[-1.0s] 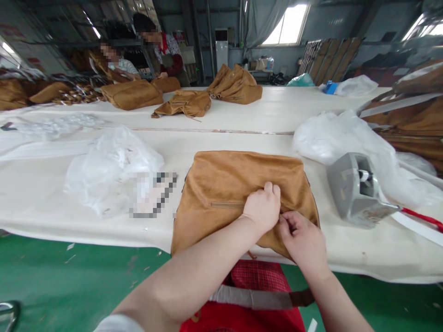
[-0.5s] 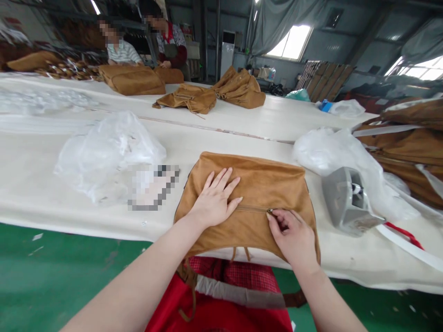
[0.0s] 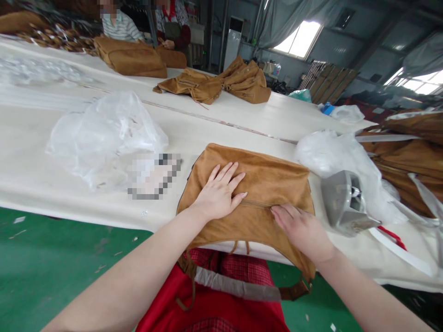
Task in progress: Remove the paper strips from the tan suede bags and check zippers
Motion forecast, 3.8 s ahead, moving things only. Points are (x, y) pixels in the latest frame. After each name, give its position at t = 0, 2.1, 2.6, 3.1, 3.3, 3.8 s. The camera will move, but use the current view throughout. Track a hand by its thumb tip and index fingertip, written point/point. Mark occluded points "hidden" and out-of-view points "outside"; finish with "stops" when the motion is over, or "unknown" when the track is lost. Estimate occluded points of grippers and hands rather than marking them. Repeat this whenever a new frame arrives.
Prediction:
tan suede bag: (248, 196) (258, 216) (258, 216) (260, 209) (261, 205) (233, 205)
white paper strip: (403, 254) hidden (189, 262) (172, 226) (181, 207) (129, 281)
left hand: (244, 194)/(244, 175) (210, 284)/(219, 293) (181, 282)/(203, 277) (178, 233)/(176, 228) (183, 215)/(184, 214) (128, 282)/(132, 292)

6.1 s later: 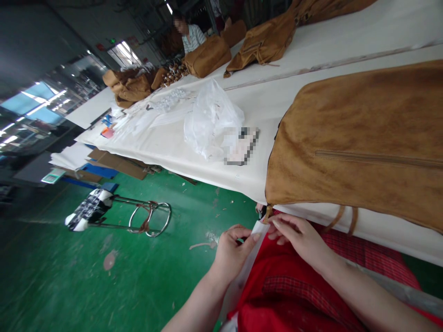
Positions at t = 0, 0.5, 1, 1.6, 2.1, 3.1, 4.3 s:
tan suede bag: (370, 148) (376, 147) (382, 150) (376, 147) (375, 146) (377, 150) (381, 152)
white paper strip: (252, 245) (256, 240) (257, 234) (264, 224) (265, 224) (268, 212) (269, 215)
left hand: (259, 235)/(259, 241) (264, 226)/(264, 233) (267, 219)/(267, 226) (267, 210)/(261, 228) (270, 207)/(264, 227) (272, 204)/(276, 215) (270, 227)/(274, 216)
right hand: (271, 219)/(265, 224) (276, 210)/(268, 218) (272, 203)/(272, 212) (273, 205)/(282, 219) (275, 202)/(286, 216) (276, 207)/(274, 218) (272, 209)/(279, 227)

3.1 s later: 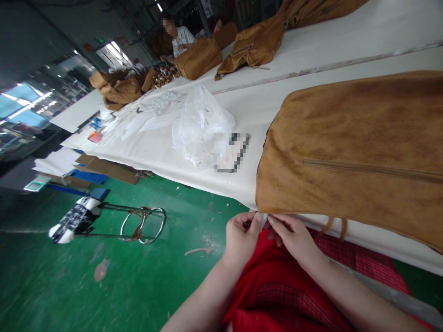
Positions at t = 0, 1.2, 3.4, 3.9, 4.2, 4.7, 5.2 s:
white paper strip: (259, 222) (259, 226) (261, 221) (262, 226) (261, 228) (259, 231) (260, 239)
left hand: (262, 215)/(267, 225) (260, 239)/(264, 226) (261, 226)/(265, 231) (260, 235)/(262, 244) (258, 239)/(261, 244) (259, 226)/(261, 242) (262, 236)/(265, 252)
right hand: (267, 217)/(265, 228) (262, 221)/(270, 238) unknown

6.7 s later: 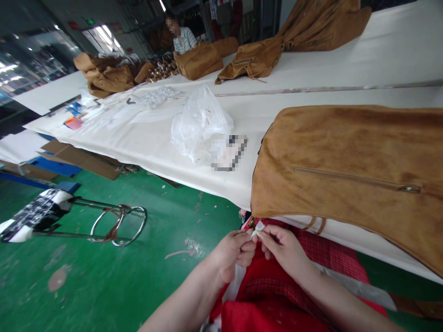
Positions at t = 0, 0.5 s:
right hand: (257, 233)/(259, 244) (267, 234)/(275, 246)

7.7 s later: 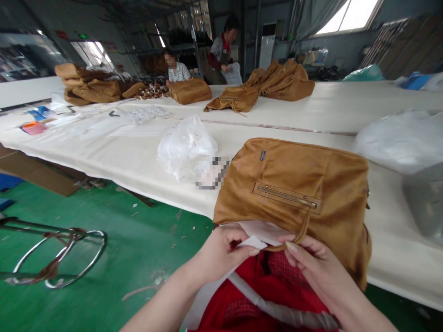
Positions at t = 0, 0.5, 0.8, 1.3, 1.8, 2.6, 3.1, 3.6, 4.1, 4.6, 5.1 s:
white paper strip: (246, 245) (242, 269) (243, 272) (245, 271) (257, 258) (242, 273) (239, 280) (247, 275) (261, 269) (271, 258) (278, 248)
left hand: (260, 251)/(254, 255) (263, 261)/(256, 265) (261, 259)/(260, 261) (264, 260)/(260, 262) (267, 265)/(261, 264) (267, 256)/(261, 261) (267, 258)/(260, 262) (280, 266)/(271, 262) (279, 237)/(272, 253) (290, 226)/(282, 240) (304, 213)/(295, 229)
right hand: (288, 246)/(282, 242) (307, 243)/(305, 237) (302, 249)/(299, 239) (305, 246)/(301, 237) (305, 241)/(302, 236) (306, 252)/(303, 243) (304, 250)/(303, 244) (286, 244)/(282, 242) (288, 230)/(294, 254) (310, 229)/(300, 223) (324, 217)/(315, 204)

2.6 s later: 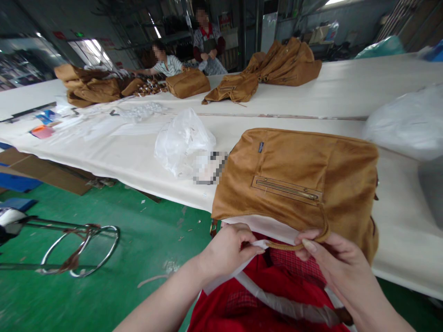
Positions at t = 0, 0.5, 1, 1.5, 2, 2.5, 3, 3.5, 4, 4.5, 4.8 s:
white paper strip: (239, 267) (236, 274) (244, 269) (257, 264) (268, 253) (275, 242) (279, 235) (281, 230) (290, 216) (307, 201) (302, 202)
left hand: (265, 250)/(258, 254) (264, 252)/(258, 256) (277, 261)/(268, 256) (277, 231)/(269, 248) (288, 220)/(279, 234) (304, 206)/(294, 223) (302, 201)/(296, 216) (303, 196)/(299, 212) (308, 196)/(301, 213) (309, 198)/(311, 210) (301, 199)/(299, 208)
right hand: (303, 247)/(302, 237) (302, 245)/(301, 239) (283, 239)/(279, 236) (286, 224)/(292, 247) (309, 223)/(299, 216) (326, 209)/(316, 196) (328, 208)/(322, 189) (324, 215)/(322, 188) (323, 216)/(319, 189) (313, 204)/(311, 222) (306, 202)/(303, 214)

